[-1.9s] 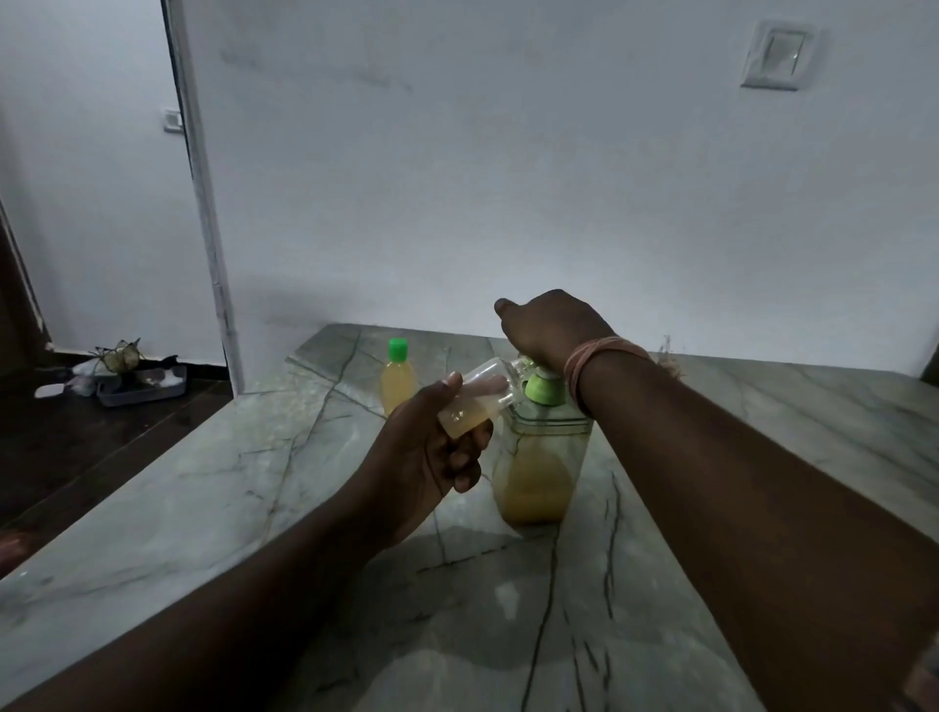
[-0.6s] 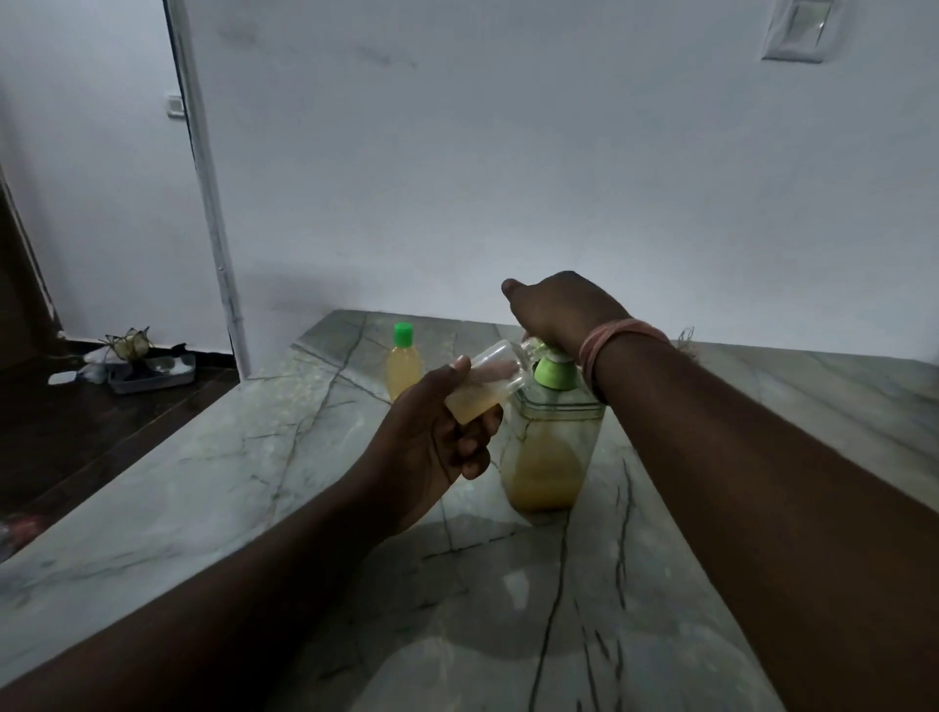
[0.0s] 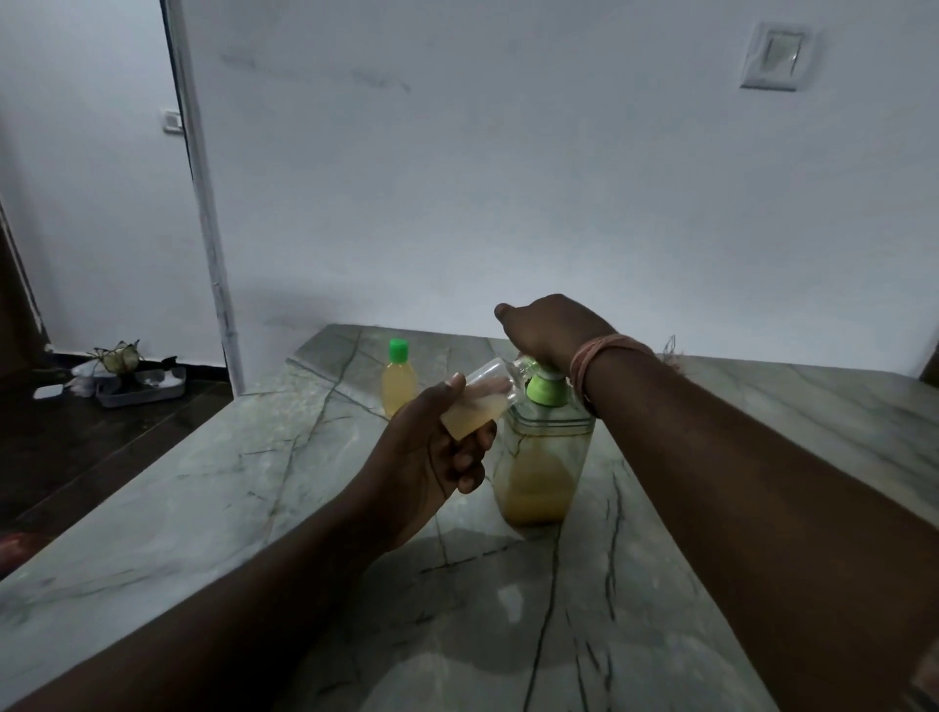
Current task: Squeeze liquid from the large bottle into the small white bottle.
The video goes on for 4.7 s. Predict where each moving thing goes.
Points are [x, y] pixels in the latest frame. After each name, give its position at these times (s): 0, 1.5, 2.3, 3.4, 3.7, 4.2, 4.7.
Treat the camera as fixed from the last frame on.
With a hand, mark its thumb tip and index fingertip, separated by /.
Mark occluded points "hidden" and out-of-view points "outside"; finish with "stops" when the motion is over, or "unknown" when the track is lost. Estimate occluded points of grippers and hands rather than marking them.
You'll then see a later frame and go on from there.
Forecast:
right hand: [505, 304]/[520, 339] [508, 328]/[520, 348] [507, 324]/[513, 350] [508, 325]/[517, 348] [503, 321]/[510, 348] [506, 324]/[510, 350] [509, 328]/[514, 350]

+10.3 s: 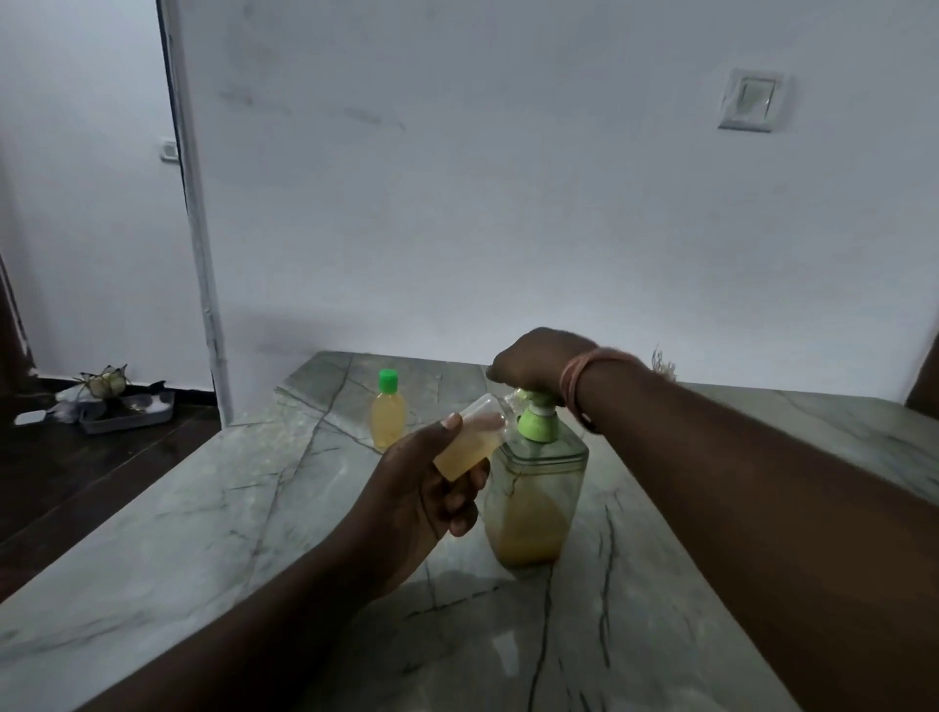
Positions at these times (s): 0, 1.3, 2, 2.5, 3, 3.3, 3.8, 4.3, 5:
left hand: [457, 422]/[501, 424] [447, 409]/[499, 426] [447, 408]/[499, 423] [428, 403]/[500, 425] [441, 410]/[500, 425] [451, 421]/[499, 426] [460, 429]/[506, 434] stops

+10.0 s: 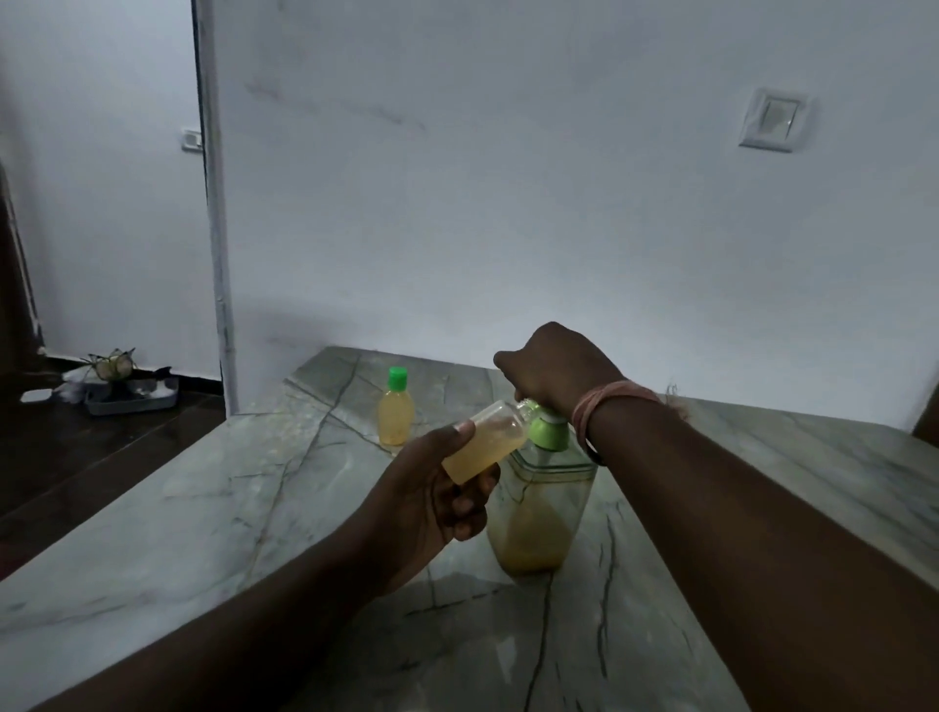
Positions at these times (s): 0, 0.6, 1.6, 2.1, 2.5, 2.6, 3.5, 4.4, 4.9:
right hand: [508, 359]/[516, 382] [505, 362]/[519, 376] [509, 356]/[517, 376] [511, 355]/[524, 365] [519, 363]/[528, 370] [515, 358]/[526, 366] [505, 363]/[516, 379] stops

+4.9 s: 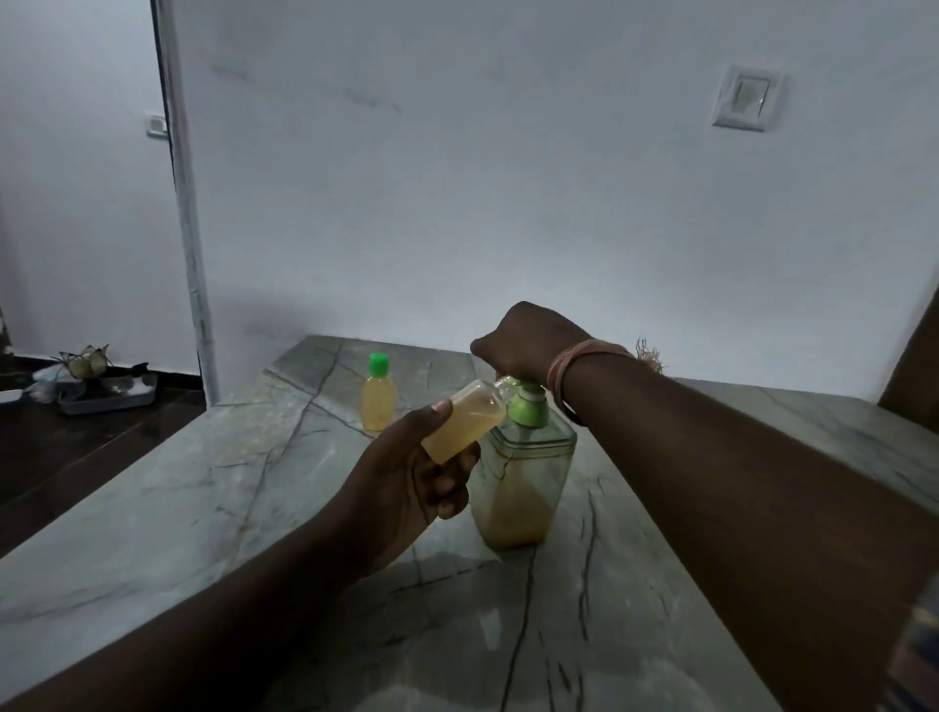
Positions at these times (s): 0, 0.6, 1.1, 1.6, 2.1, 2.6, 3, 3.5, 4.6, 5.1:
right hand: [487, 347]/[497, 364] [484, 338]/[494, 361] [482, 340]/[494, 361] [486, 333]/[499, 356] [485, 342]/[494, 363] [483, 338]/[493, 361] [483, 341]/[494, 361] [480, 341]/[495, 358] [471, 331]/[492, 363] [486, 340]/[496, 365]

